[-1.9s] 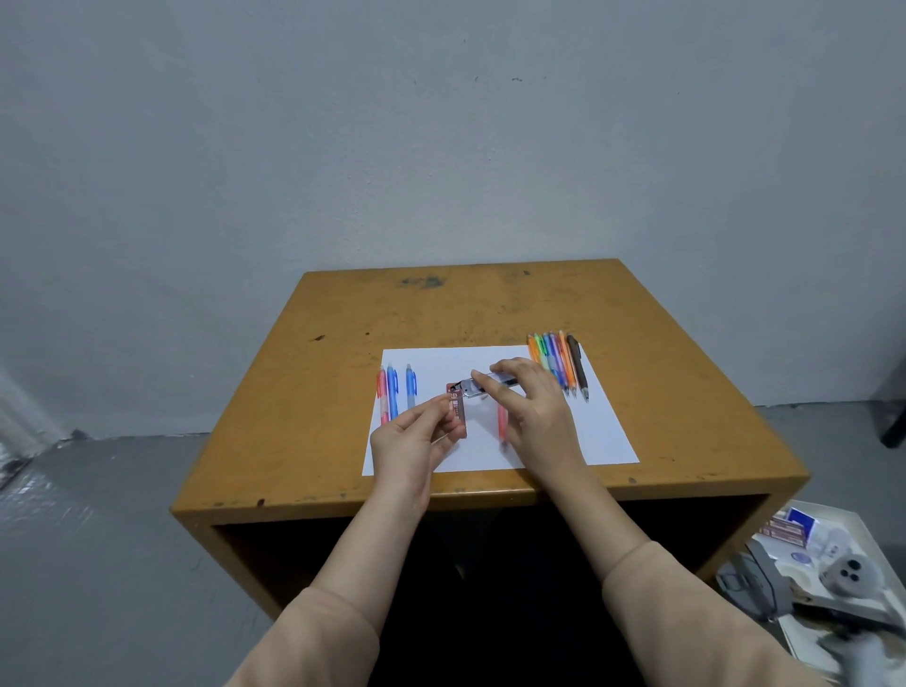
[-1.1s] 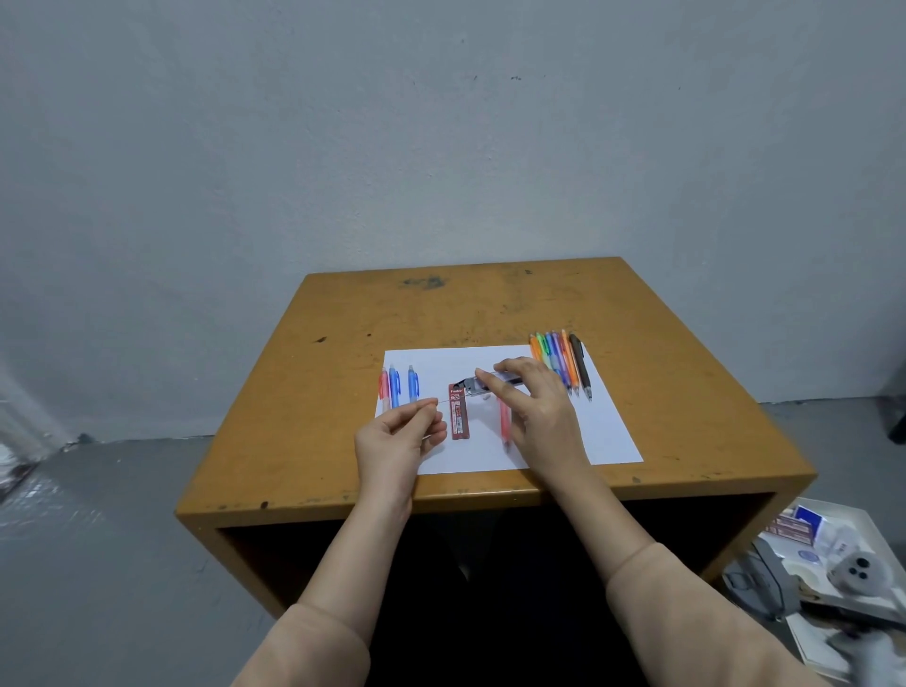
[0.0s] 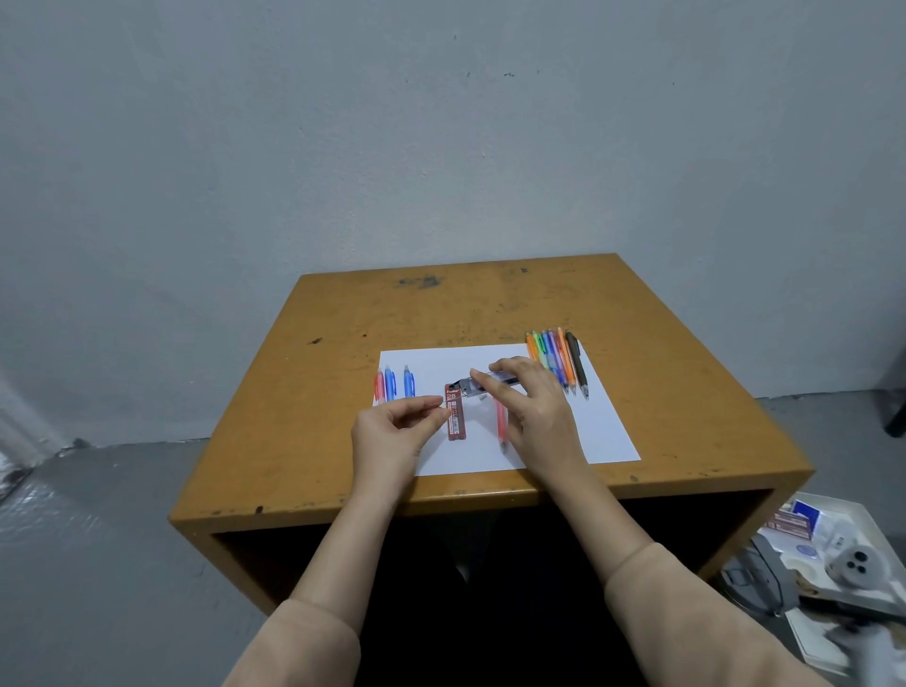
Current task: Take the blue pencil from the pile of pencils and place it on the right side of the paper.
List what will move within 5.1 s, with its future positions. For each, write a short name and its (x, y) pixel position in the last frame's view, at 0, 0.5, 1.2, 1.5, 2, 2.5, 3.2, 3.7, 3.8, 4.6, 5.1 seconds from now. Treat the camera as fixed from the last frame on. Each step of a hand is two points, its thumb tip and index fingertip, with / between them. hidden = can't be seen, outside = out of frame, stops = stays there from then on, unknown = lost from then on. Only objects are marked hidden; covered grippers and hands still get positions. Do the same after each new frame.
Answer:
blue pencil lead case: (486, 382) (486, 383) (487, 376) (488, 369) (508, 370) (505, 375) (475, 348) (436, 370) (434, 383) (439, 408) (439, 408)
thin pencil lead: (453, 398) (452, 398) (431, 402) (430, 406) (426, 407) (422, 401) hidden hidden hidden hidden hidden
left hand: (447, 406)/(439, 395) (438, 400)/(437, 395) (407, 407)/(407, 401) (404, 420)/(405, 413) (402, 420)/(400, 410) (393, 415)/(394, 408) (363, 409)/(363, 404) (355, 409)/(357, 406) stops
right hand: (507, 405)/(481, 364) (506, 404)/(480, 365) (508, 398)/(488, 361) (505, 393)/(495, 350) (497, 386)/(508, 334) (496, 390)/(498, 348) (476, 343)/(477, 310) (435, 364)/(421, 337) (433, 374)/(419, 349) (435, 393)/(421, 370) (452, 358)/(445, 338)

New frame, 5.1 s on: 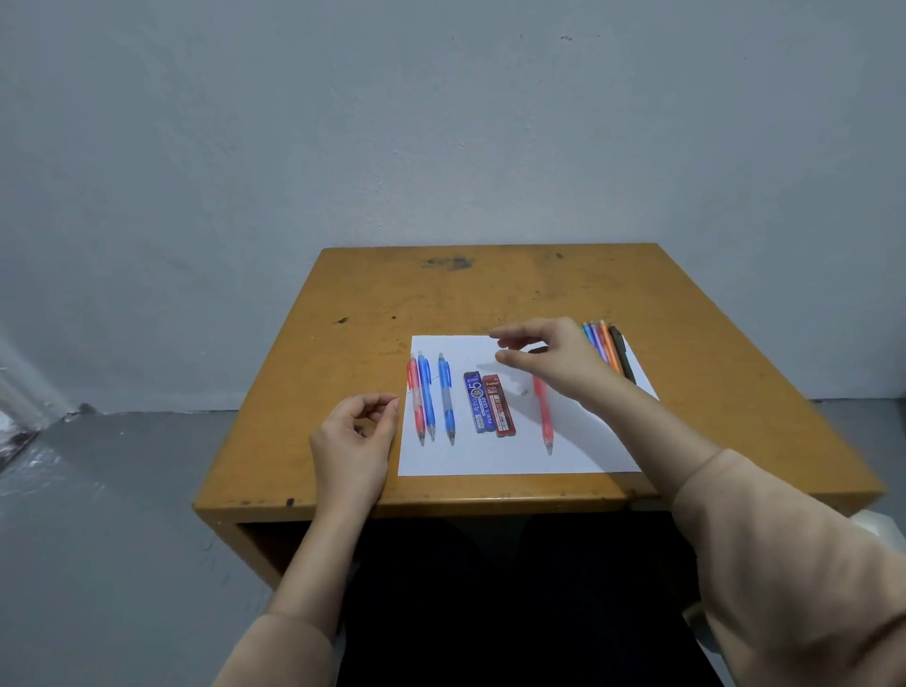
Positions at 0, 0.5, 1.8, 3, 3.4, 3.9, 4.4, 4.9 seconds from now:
pink mechanical pencil: (544, 409) (545, 408) (536, 376) (536, 392) (533, 392) (532, 395) stops
left hand: (393, 399)/(395, 396) (396, 403)/(397, 401) (427, 402)/(426, 394) (435, 413)/(436, 405) (435, 415)/(437, 407) (441, 418)/(440, 409) (444, 422)/(446, 414) (451, 425)/(449, 417)
right hand: (498, 350)/(491, 328) (530, 383)/(552, 358) (539, 382)/(512, 344) (519, 396)/(497, 380) (521, 403)/(492, 385) (518, 408)/(486, 391) (511, 412)/(478, 396) (505, 409)/(489, 393)

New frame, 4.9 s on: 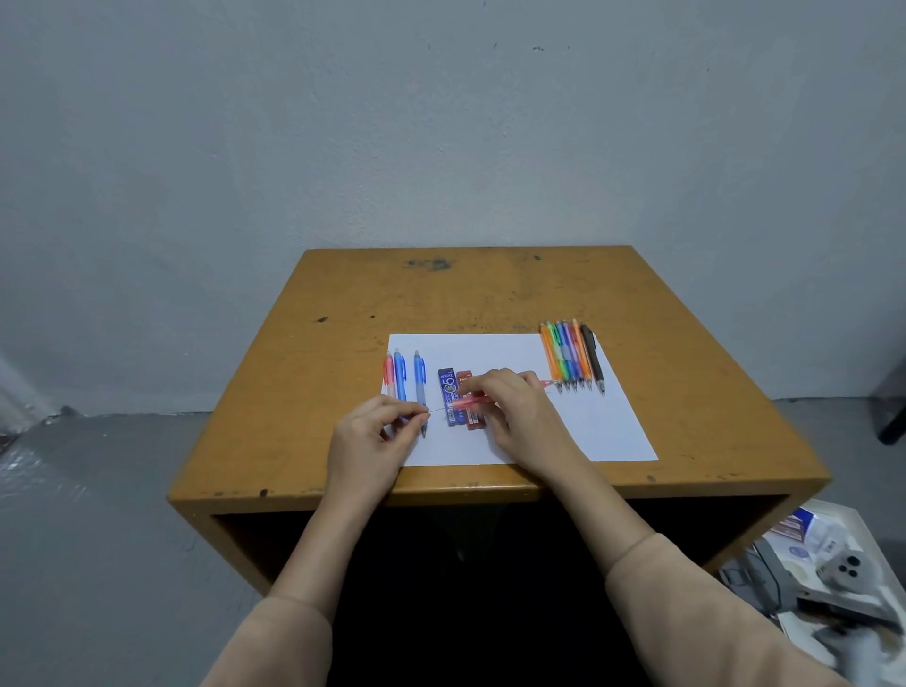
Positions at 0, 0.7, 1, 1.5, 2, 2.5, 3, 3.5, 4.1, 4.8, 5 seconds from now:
pink mechanical pencil: (500, 394) (501, 393) (502, 386) (506, 386) (502, 389) (474, 362) (440, 390) (435, 388) (436, 388) (442, 391) (444, 393)
small white pencil eraser: hidden hidden hidden hidden hidden hidden hidden (495, 386) (491, 386) (494, 359) (492, 353)
left hand: (422, 418)/(420, 410) (432, 409)/(431, 388) (436, 407)/(427, 375) (458, 401)/(454, 369) (439, 411)/(437, 379) (449, 414)/(431, 382) (443, 415)/(434, 393) (436, 419)/(424, 391) (437, 420)/(424, 392) (440, 418)/(429, 395) (441, 418)/(431, 395)
right hand: (475, 403)/(460, 387) (475, 400)/(460, 389) (482, 390)/(474, 376) (483, 386)/(477, 374) (479, 393)/(466, 373) (470, 340)/(470, 313) (449, 362)/(454, 343) (516, 352)/(512, 337) (490, 376)/(504, 374) (495, 359)/(495, 351) (496, 349)/(494, 342)

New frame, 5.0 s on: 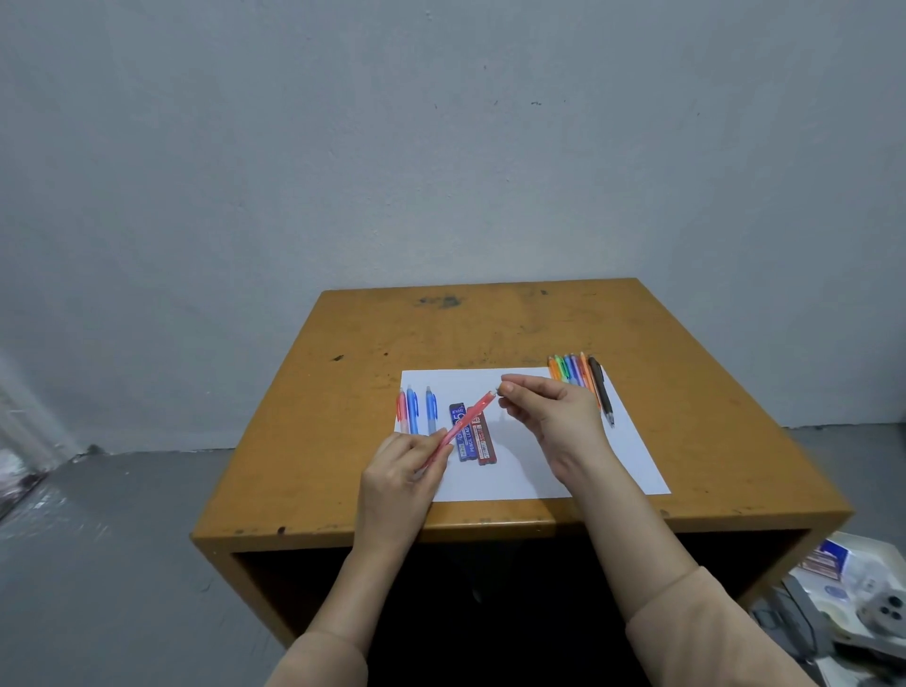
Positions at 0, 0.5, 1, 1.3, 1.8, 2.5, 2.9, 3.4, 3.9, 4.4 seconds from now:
small clear pencil cap: hidden hidden hidden hidden hidden (502, 409) (499, 384) (496, 383) (492, 389) (489, 392)
right hand: (503, 385)/(502, 379) (503, 387)/(499, 379) (498, 389)/(495, 381) (501, 404)/(497, 382) (516, 399)/(510, 373) (503, 406)/(500, 397) (509, 377)/(505, 364) (501, 377)/(498, 363) (497, 382)/(493, 371) (491, 386)/(487, 380)

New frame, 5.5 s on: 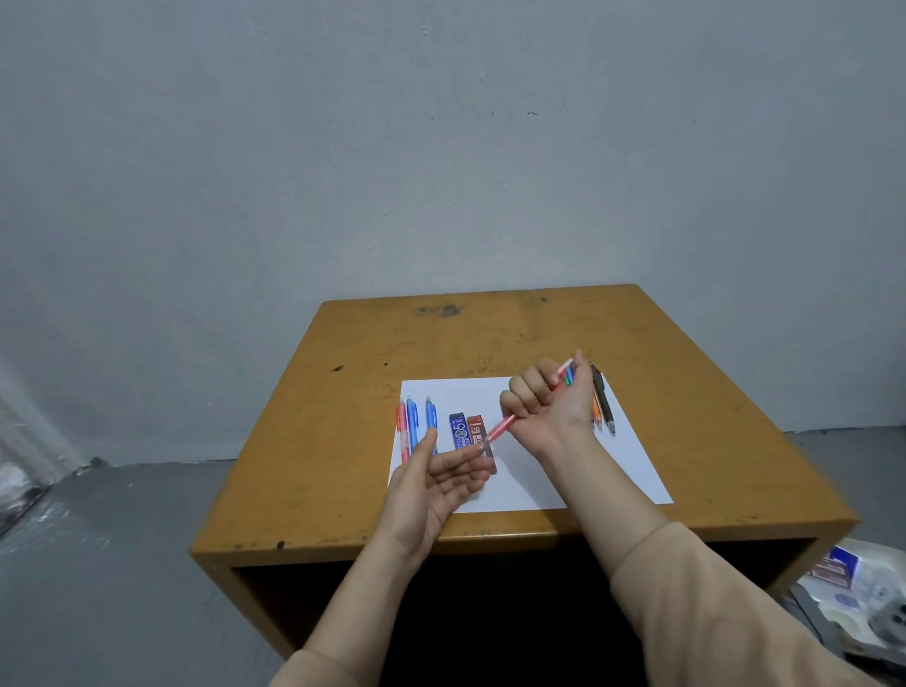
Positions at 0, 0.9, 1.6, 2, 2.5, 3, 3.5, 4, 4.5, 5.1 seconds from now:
small clear pencil cap: (569, 363) hidden hidden (564, 365) (562, 364) (556, 356) (552, 342) (554, 347) (556, 358) (560, 360)
left hand: (434, 429)/(482, 454) (430, 432)/(483, 462) (430, 433)/(483, 461) (427, 433)/(478, 458) (427, 434)/(478, 458) (428, 433)/(477, 458) (433, 433)/(477, 458) (428, 434)/(477, 458) (463, 451)/(481, 459) (459, 448)/(483, 458)
right hand: (571, 349)/(554, 387) (553, 370)/(549, 402) (557, 366)/(550, 399) (556, 354)/(552, 392) (555, 353)/(549, 390) (548, 346)/(547, 385) (546, 333)/(541, 379) (546, 339)/(543, 379) (550, 349)/(544, 385) (555, 351)/(547, 388)

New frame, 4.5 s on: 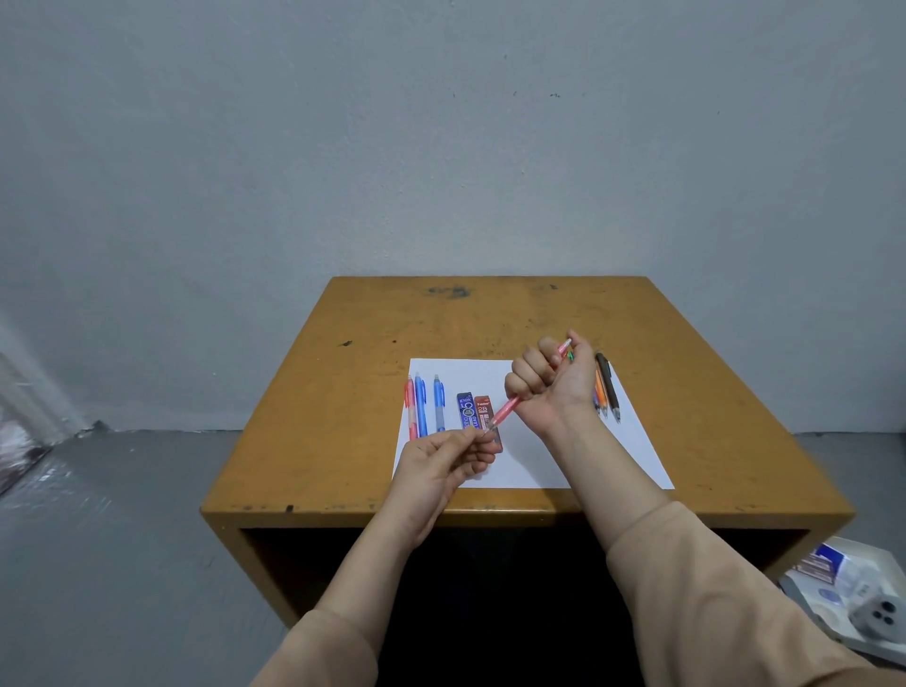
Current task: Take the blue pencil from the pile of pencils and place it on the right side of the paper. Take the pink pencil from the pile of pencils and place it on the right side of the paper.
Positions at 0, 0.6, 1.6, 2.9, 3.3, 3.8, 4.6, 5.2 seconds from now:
pink mechanical pencil: (531, 385) (532, 387) (512, 373) (555, 351) (551, 356) (554, 381) stops
small clear pencil cap: (569, 341) (573, 344) (535, 323) (551, 306) (543, 314) hidden hidden (547, 348)
left hand: (472, 427)/(489, 436) (468, 424)/(491, 436) (472, 430)/(488, 434) (396, 417)/(381, 397) stops
right hand: (563, 333)/(557, 367) (568, 335)/(559, 370) (524, 333)/(513, 314) (550, 310)/(547, 300) (541, 318)/(539, 306) (545, 339)/(548, 334) (523, 320)/(519, 322) (430, 390)/(439, 364)

